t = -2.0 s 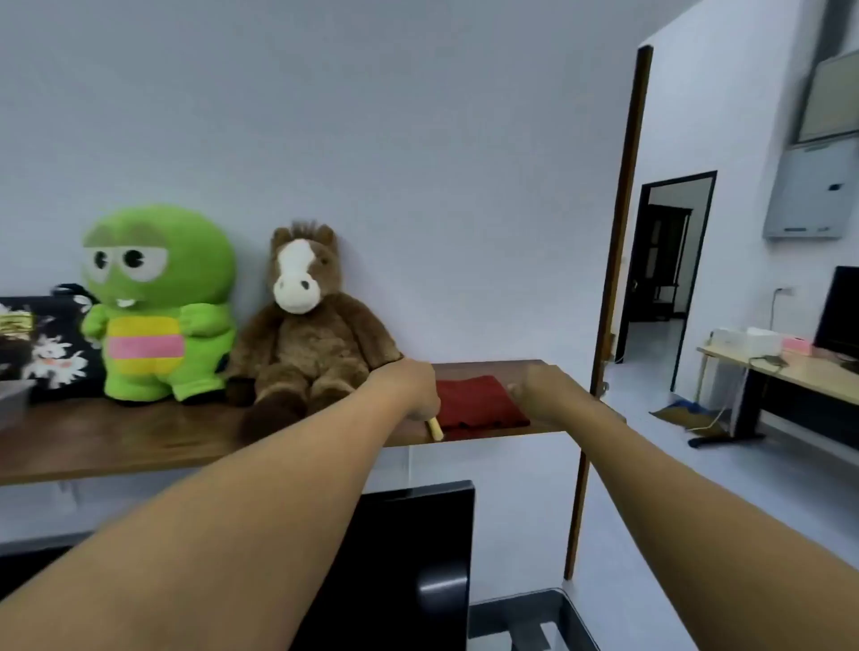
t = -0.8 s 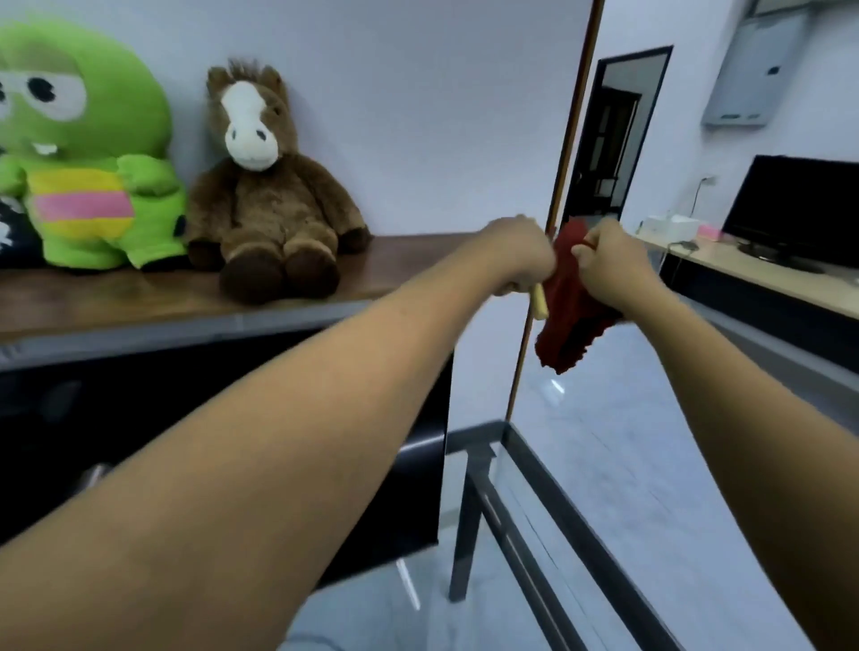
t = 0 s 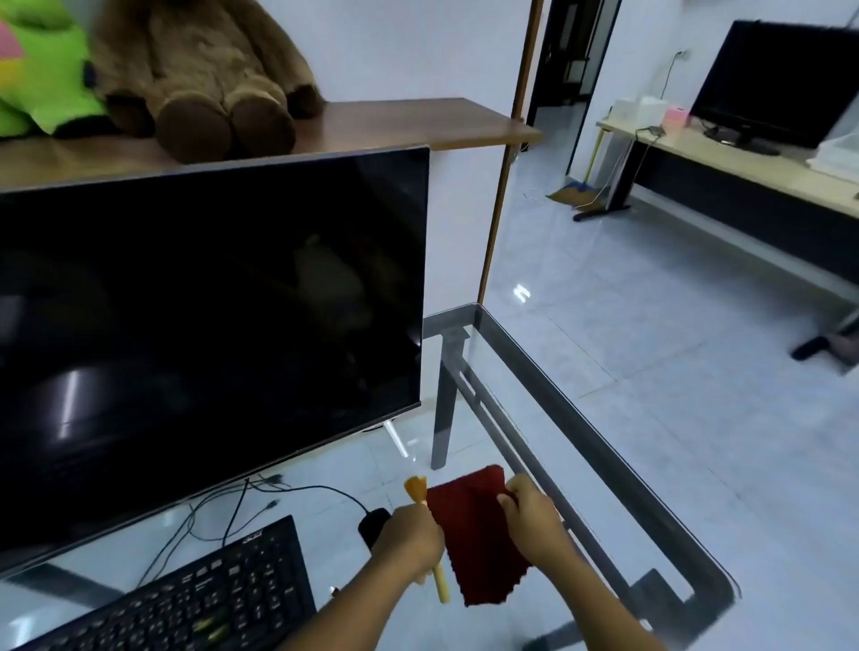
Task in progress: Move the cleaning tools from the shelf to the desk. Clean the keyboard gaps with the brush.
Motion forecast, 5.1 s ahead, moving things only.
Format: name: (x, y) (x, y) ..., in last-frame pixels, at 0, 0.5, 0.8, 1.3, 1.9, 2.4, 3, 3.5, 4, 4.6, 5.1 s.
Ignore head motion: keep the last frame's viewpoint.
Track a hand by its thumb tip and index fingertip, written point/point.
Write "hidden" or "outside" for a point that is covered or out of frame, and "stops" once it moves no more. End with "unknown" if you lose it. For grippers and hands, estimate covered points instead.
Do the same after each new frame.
small brush with yellow handle: (429, 537) (435, 549) (437, 552) (342, 489) outside outside outside outside outside outside outside
red cleaning cloth: (478, 534) (484, 533) (497, 511) stops
left hand: (426, 537)/(426, 556) (431, 539)/(436, 547) (407, 482)/(393, 497) (201, 556)/(207, 562) outside outside outside outside outside stops
right hand: (503, 493)/(508, 502) (513, 495)/(517, 488) (443, 528)/(446, 518) (363, 504)/(366, 510) (19, 590)/(24, 604) outside outside outside outside outside outside

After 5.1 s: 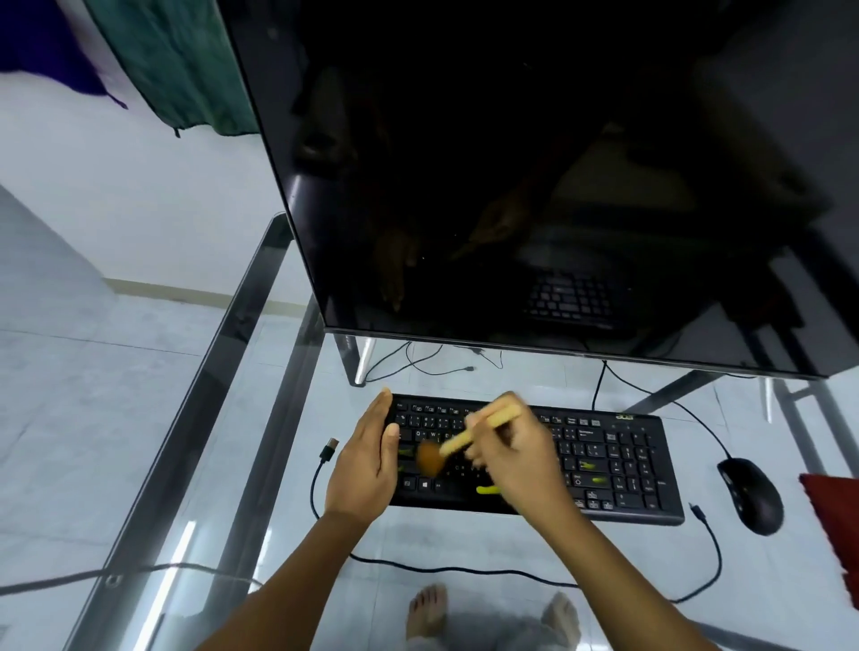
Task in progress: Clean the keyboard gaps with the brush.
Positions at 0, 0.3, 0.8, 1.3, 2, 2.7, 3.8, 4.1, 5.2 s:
small brush with yellow handle: (467, 436) (459, 445) (424, 409) (479, 438) (450, 437) (496, 409) (568, 435) (587, 452) (620, 435)
left hand: (393, 425)/(388, 391) (392, 426)/(388, 390) (392, 426)/(389, 390) (392, 425)/(389, 390) (392, 425)/(389, 391) (403, 425)/(392, 390) (514, 517)/(478, 401) (516, 513)/(482, 401) (554, 504)/(533, 400)
right hand: (471, 421)/(474, 431) (467, 418)/(468, 426) (430, 398)/(427, 404) (488, 428)/(482, 433) (457, 418)/(453, 425) (504, 404)/(499, 411) (571, 434)/(568, 436) (594, 453)/(589, 454) (631, 424)/(627, 431)

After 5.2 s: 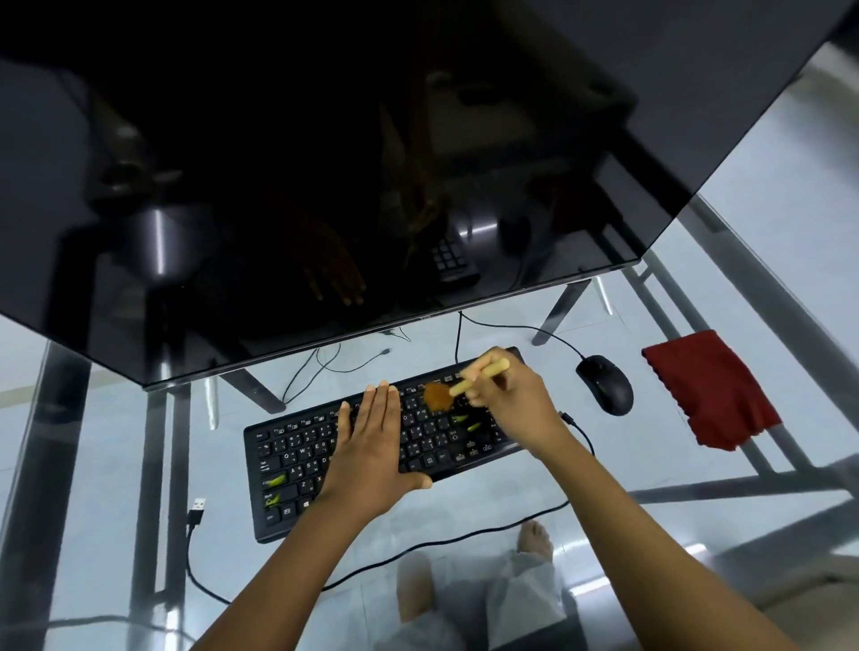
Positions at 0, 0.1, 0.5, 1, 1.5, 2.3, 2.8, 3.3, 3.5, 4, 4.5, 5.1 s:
small brush with yellow handle: (466, 384) (505, 361) (526, 382) (576, 394) (556, 379) (553, 361) (554, 401) (534, 367) (527, 345) (465, 375) (454, 386) (356, 425)
left hand: (436, 468)/(389, 379) (445, 466)/(396, 375) (482, 433)/(443, 366) (484, 461)/(441, 370) (485, 460)/(442, 370) (484, 459)/(441, 369) (484, 462)/(441, 371) (484, 460)/(442, 370) (483, 458)/(440, 370) (420, 443)/(370, 376) (317, 459)/(275, 416) (329, 512)/(242, 440)
right hand: (472, 369)/(470, 378) (507, 358)/(502, 365) (533, 372)/(532, 380) (580, 387)/(575, 391) (560, 371)/(558, 378) (557, 355)/(558, 364) (555, 392)/(553, 403) (544, 359)/(540, 366) (527, 344)/(522, 350) (470, 376)/(462, 381) (453, 384)/(446, 391) (361, 400)/(361, 410)

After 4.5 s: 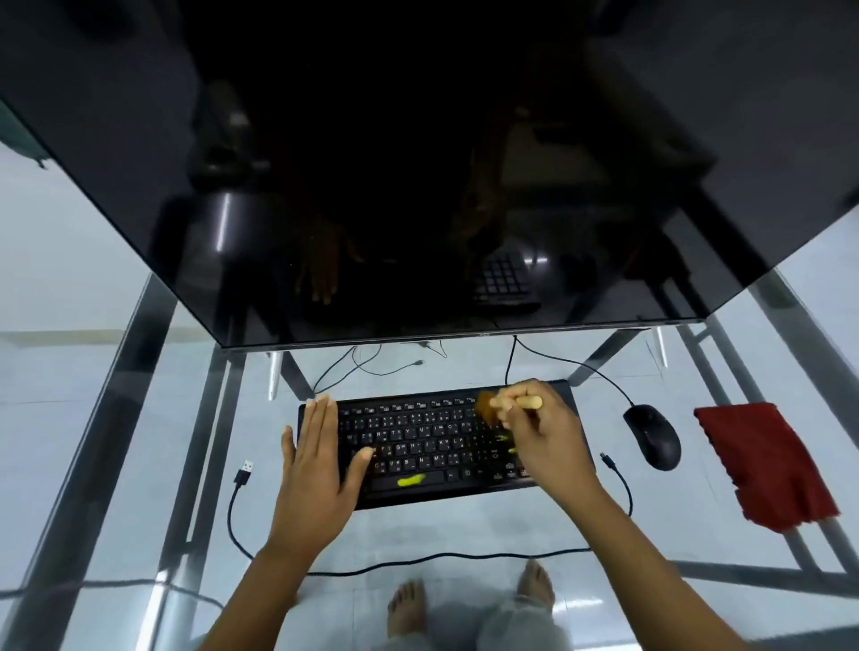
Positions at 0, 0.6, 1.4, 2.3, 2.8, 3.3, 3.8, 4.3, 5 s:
small brush with yellow handle: (509, 403) (409, 421) (350, 392) (362, 440) (360, 447) (386, 417) (337, 388) (370, 408) (477, 382)
left hand: (367, 445)/(333, 398) (369, 498)/(300, 414) (355, 481)/(286, 409) (329, 464)/(282, 413) (305, 455)/(290, 412) (319, 456)/(287, 409) (336, 463)/(288, 412) (334, 462)/(288, 411) (381, 468)/(375, 433)
right hand: (508, 401)/(500, 406) (419, 398)/(416, 408) (352, 380)/(345, 388) (371, 421)/(364, 429) (366, 429)/(363, 436) (395, 397)/(389, 404) (345, 374)/(340, 380) (380, 393)/(373, 399) (481, 383)/(475, 383)

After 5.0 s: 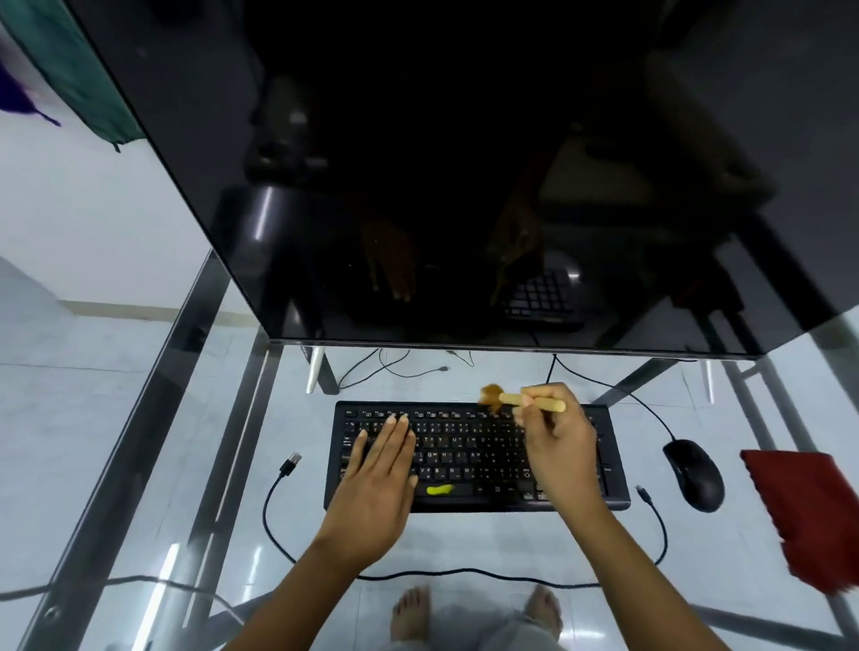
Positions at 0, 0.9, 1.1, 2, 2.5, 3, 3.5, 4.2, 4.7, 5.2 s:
small brush with yellow handle: (521, 400) (498, 465) (525, 462) (538, 418) (590, 432) (635, 458) (677, 463) (578, 432) (530, 434) (502, 426)
left hand: (413, 475)/(408, 438) (417, 471)/(421, 433) (421, 469)/(426, 433) (495, 496)/(464, 403) (548, 493)/(527, 398) (551, 503)/(532, 405) (552, 504)/(532, 403) (515, 492)/(489, 396) (419, 491)/(376, 420) (397, 500)/(337, 425)
right hand: (524, 401)/(519, 401) (507, 440)/(504, 448) (532, 438)/(532, 449) (545, 411)/(543, 412) (604, 420)/(602, 424) (648, 446)/(645, 452) (682, 457)/(678, 460) (587, 423)/(582, 425) (533, 423)/(528, 429) (506, 410)/(500, 420)

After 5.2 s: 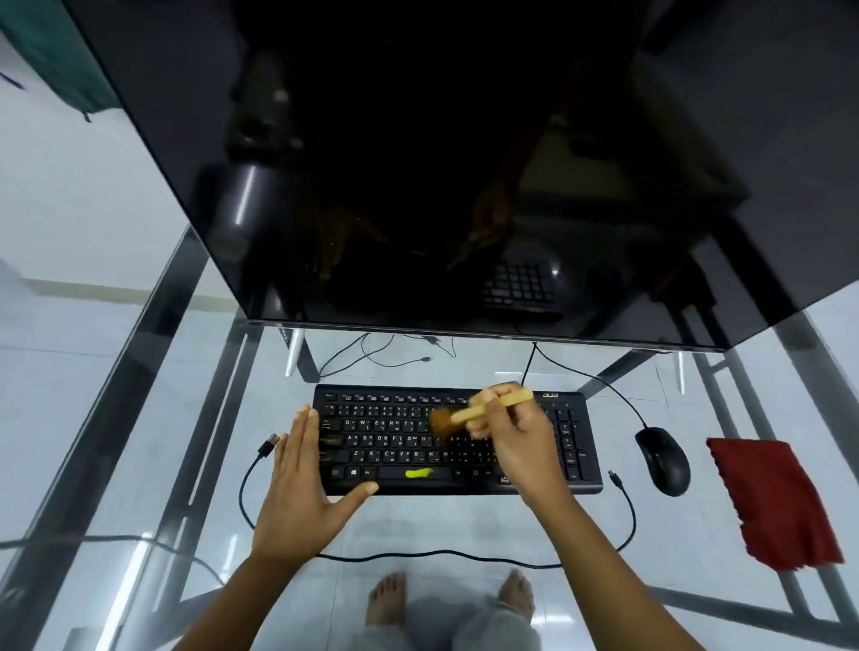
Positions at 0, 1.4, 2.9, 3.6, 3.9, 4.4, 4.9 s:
small brush with yellow handle: (481, 409) (343, 387) (519, 395) (373, 459) (391, 461) (409, 429) (366, 374)
left hand: (375, 481)/(316, 407) (371, 480)/(304, 406) (372, 481)/(304, 405) (366, 487)/(294, 405) (375, 493)/(312, 405) stops
right hand: (485, 394)/(478, 404) (344, 371)/(340, 381) (520, 391)/(510, 393) (374, 449)/(368, 453) (395, 449)/(386, 458) (411, 422)/(402, 427) (364, 369)/(357, 377)

